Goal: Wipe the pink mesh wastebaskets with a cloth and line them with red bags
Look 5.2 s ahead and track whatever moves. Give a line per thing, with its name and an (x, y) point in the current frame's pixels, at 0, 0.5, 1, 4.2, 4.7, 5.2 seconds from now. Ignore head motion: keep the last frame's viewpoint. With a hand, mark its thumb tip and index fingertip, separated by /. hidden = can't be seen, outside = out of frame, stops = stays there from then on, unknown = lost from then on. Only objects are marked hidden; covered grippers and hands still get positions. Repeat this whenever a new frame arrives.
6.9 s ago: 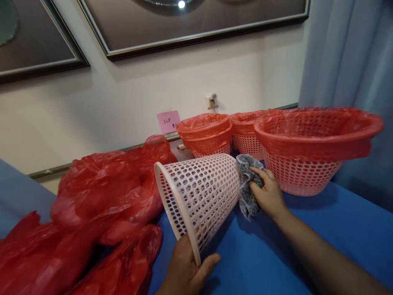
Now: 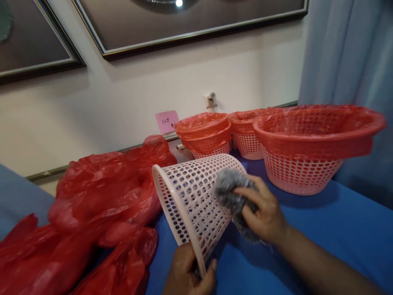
unlined pale pink mesh wastebasket: (198, 201) (202, 206) (205, 212) (188, 201) (195, 196) (205, 189)
grey speckled cleaning cloth: (235, 197) (232, 225) (253, 179) (254, 185) (249, 192) (253, 217)
right hand: (247, 204)/(235, 191) (250, 250)/(230, 241) (256, 186)/(249, 173) (254, 179)/(249, 171) (255, 193)/(242, 178) (252, 205)/(242, 199)

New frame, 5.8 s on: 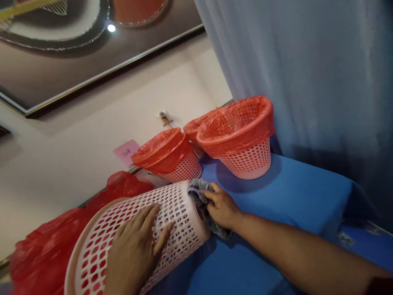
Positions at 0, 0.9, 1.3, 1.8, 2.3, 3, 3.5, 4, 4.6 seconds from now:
unlined pale pink mesh wastebasket: (144, 234) (138, 235) (137, 237) (136, 239) (137, 236) stops
grey speckled cleaning cloth: (206, 205) (186, 185) (211, 205) (204, 196) (209, 198) (214, 217) (218, 226) (214, 224) (220, 227)
left hand: (170, 224)/(159, 207) (161, 232)/(156, 217) (163, 237)/(156, 222) (162, 239)/(155, 224) (162, 238)/(156, 223) (162, 235)/(156, 222) stops
right hand: (210, 206)/(195, 197) (200, 192)/(182, 190) (209, 198)/(202, 197) (204, 192)/(197, 187) (205, 192)/(198, 186) (205, 207)/(199, 198) (205, 213)/(199, 204) (206, 212)/(201, 200) (210, 225)/(208, 222)

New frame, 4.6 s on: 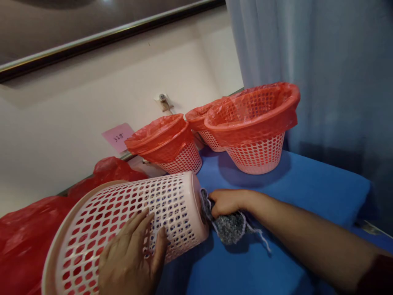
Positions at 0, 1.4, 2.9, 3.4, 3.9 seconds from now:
unlined pale pink mesh wastebasket: (130, 227) (132, 223) (129, 217) (123, 224) (123, 220)
grey speckled cleaning cloth: (226, 223) (213, 175) (203, 189) (200, 198) (190, 188)
left hand: (161, 228)/(154, 215) (163, 227)/(156, 214) (155, 228)/(151, 220) (132, 231)/(121, 223) (143, 207)/(134, 197)
right hand: (214, 220)/(212, 217) (209, 174)/(206, 163) (207, 187)/(196, 174) (206, 198)/(193, 188) (194, 191)/(185, 182)

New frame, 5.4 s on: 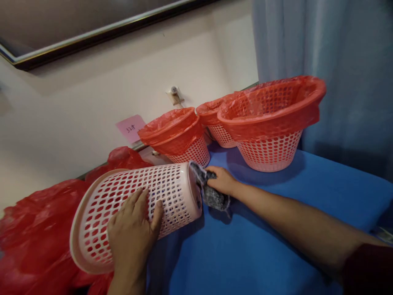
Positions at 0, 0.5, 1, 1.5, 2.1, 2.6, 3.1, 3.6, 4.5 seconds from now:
grey speckled cleaning cloth: (212, 192) (206, 198) (205, 197) (204, 195) (218, 212) (217, 207) (183, 201) (172, 186) (201, 217)
left hand: (156, 200)/(146, 190) (157, 201)/(147, 190) (157, 201)/(145, 190) (157, 201)/(145, 191) (157, 202)/(145, 191) (156, 203)/(146, 192) (156, 203)/(146, 193) (155, 207)/(148, 195) (163, 214)/(156, 201)
right hand: (207, 185)/(199, 178) (207, 192)/(198, 181) (208, 193)/(197, 183) (207, 190)/(196, 180) (212, 207)/(206, 207) (210, 203)/(202, 202) (202, 203)/(184, 195) (187, 191)/(169, 191) (205, 211)/(200, 194)

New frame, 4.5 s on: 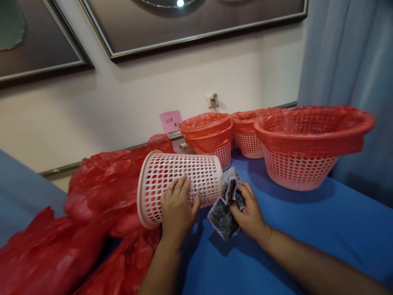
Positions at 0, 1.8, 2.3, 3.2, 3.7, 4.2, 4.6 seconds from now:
unlined pale pink mesh wastebasket: (178, 184) (206, 199) (212, 213) (202, 211) (199, 211) (197, 207) (200, 204)
grey speckled cleaning cloth: (226, 205) (246, 192) (271, 172) (219, 164) (230, 167) (246, 209) (247, 208)
left hand: (196, 192)/(191, 181) (172, 204)/(168, 205) (161, 213)/(164, 203) (173, 228)/(175, 213) (169, 229)/(174, 212) (171, 226)/(169, 215) (172, 225)/(169, 214)
right hand: (230, 201)/(228, 186) (247, 187)/(247, 177) (271, 175)/(274, 165) (219, 169)/(208, 156) (231, 172)/(229, 158) (240, 198)/(241, 197) (242, 201)/(242, 196)

